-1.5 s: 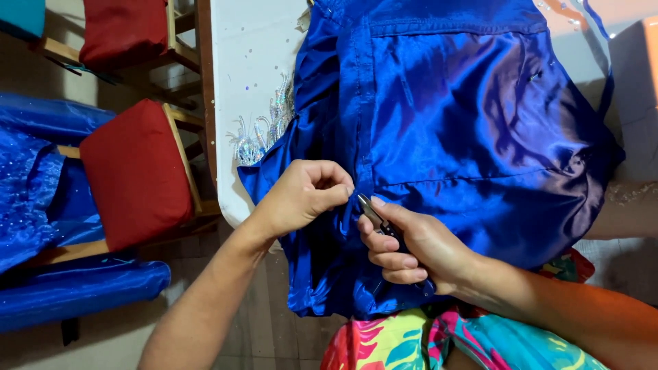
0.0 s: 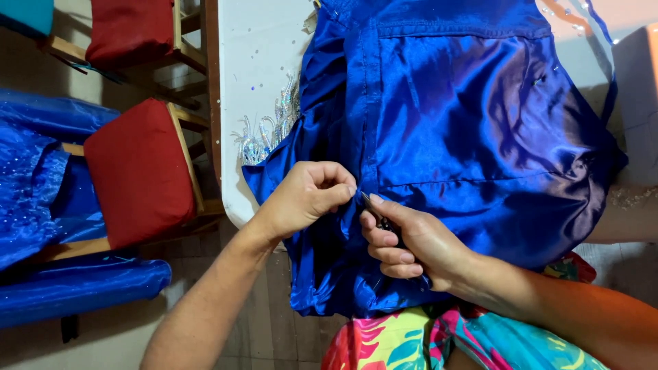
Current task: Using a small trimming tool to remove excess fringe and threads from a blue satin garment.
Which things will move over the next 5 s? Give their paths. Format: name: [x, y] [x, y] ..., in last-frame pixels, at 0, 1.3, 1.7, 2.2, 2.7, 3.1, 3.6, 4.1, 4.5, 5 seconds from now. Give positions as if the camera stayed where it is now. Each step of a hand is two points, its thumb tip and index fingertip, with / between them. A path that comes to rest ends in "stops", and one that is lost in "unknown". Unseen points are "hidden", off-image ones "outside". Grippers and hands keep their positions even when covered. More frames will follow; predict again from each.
black thread snips: [386, 223] [380, 219] [380, 219] [380, 220] [415, 209] [415, 190] [414, 200] [390, 210] stops
left hand: [354, 191]/[356, 192] [348, 190]/[352, 194] [347, 190]/[351, 194] [346, 189]/[352, 193] [357, 188]/[345, 185] [359, 175]/[350, 171] [355, 170]/[362, 172] [355, 177]/[360, 180] stops
right hand: [369, 196]/[367, 221] [367, 191]/[362, 217] [365, 192]/[360, 216] [365, 193]/[361, 217] [404, 176]/[381, 205] [413, 155]/[386, 175] [404, 159]/[383, 180] [382, 184]/[365, 211] [376, 184]/[364, 208] [376, 185]/[364, 209]

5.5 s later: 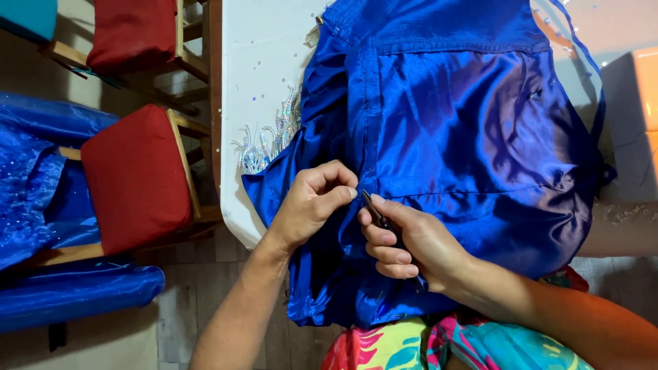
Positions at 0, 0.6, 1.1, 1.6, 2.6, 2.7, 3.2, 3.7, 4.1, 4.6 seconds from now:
black thread snips: [386, 222] [386, 223] [384, 223] [385, 224] [397, 227] [411, 231] [421, 200] [422, 195] [388, 215] [385, 216]
left hand: [354, 191]/[358, 193] [355, 191]/[359, 193] [352, 191]/[357, 193] [351, 191]/[356, 193] [352, 190]/[353, 191] [358, 186]/[350, 184] [355, 175]/[352, 182] [349, 176]/[353, 175] stops
right hand: [371, 197]/[361, 218] [370, 198]/[361, 218] [370, 198]/[360, 219] [368, 197]/[358, 219] [385, 200]/[371, 228] [398, 195]/[383, 228] [397, 211]/[413, 188] [398, 201]/[411, 183] [383, 189]/[360, 216] [374, 189]/[365, 215]

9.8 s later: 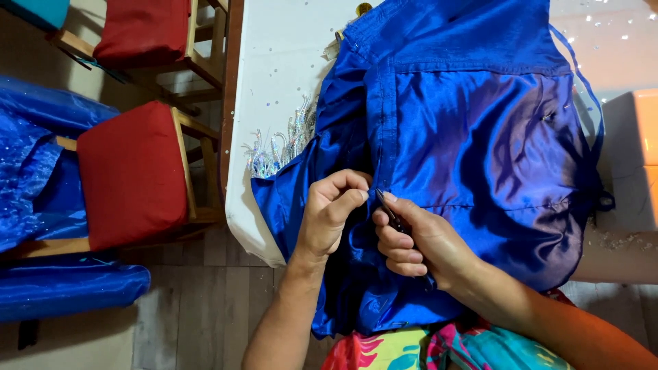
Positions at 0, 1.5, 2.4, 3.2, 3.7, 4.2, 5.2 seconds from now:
black thread snips: [397, 223] [416, 225] [409, 223] stops
left hand: [365, 192]/[365, 194] [377, 183]/[375, 194] stops
right hand: [386, 195]/[381, 219] [409, 196]/[387, 220] [394, 195]/[385, 219] [393, 195]/[387, 219] [393, 196]/[387, 220] [394, 198]/[388, 221] [390, 194]/[386, 219]

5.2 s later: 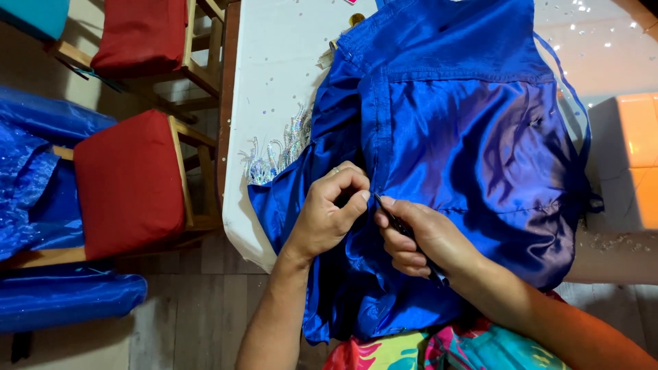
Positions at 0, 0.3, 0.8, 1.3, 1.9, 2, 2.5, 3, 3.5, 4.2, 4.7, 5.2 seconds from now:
black thread snips: [401, 226] [402, 228] [401, 228] [405, 220] [425, 190] [426, 188] [426, 184] [418, 227] [413, 220] stops
left hand: [371, 189]/[368, 198] [371, 189]/[368, 199] [371, 190]/[368, 200] [365, 188]/[364, 197] [370, 175]/[356, 185] [371, 173]/[358, 184] [376, 179]/[373, 191] [378, 179]/[372, 194] [377, 180]/[377, 192] stops
right hand: [384, 198]/[381, 222] [381, 200]/[381, 224] [381, 199]/[380, 225] [389, 193]/[385, 222] [402, 195]/[426, 189] [401, 194]/[426, 186] [402, 190]/[422, 179] [409, 202]/[390, 222] [397, 188]/[390, 216] stops

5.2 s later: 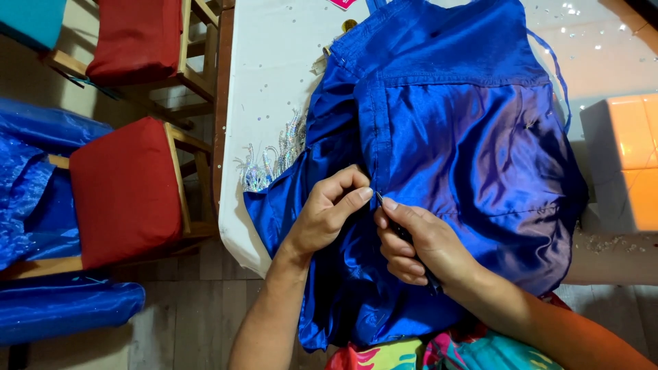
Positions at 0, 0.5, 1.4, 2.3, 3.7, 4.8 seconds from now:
black thread snips: [401, 230] [402, 229] [404, 226] [403, 226] [403, 225] [456, 203]
right hand: [386, 199]/[379, 224] [389, 197]/[382, 223] [390, 196]/[382, 221] [389, 193]/[382, 220] [389, 194]/[383, 223] [444, 173]/[434, 200]

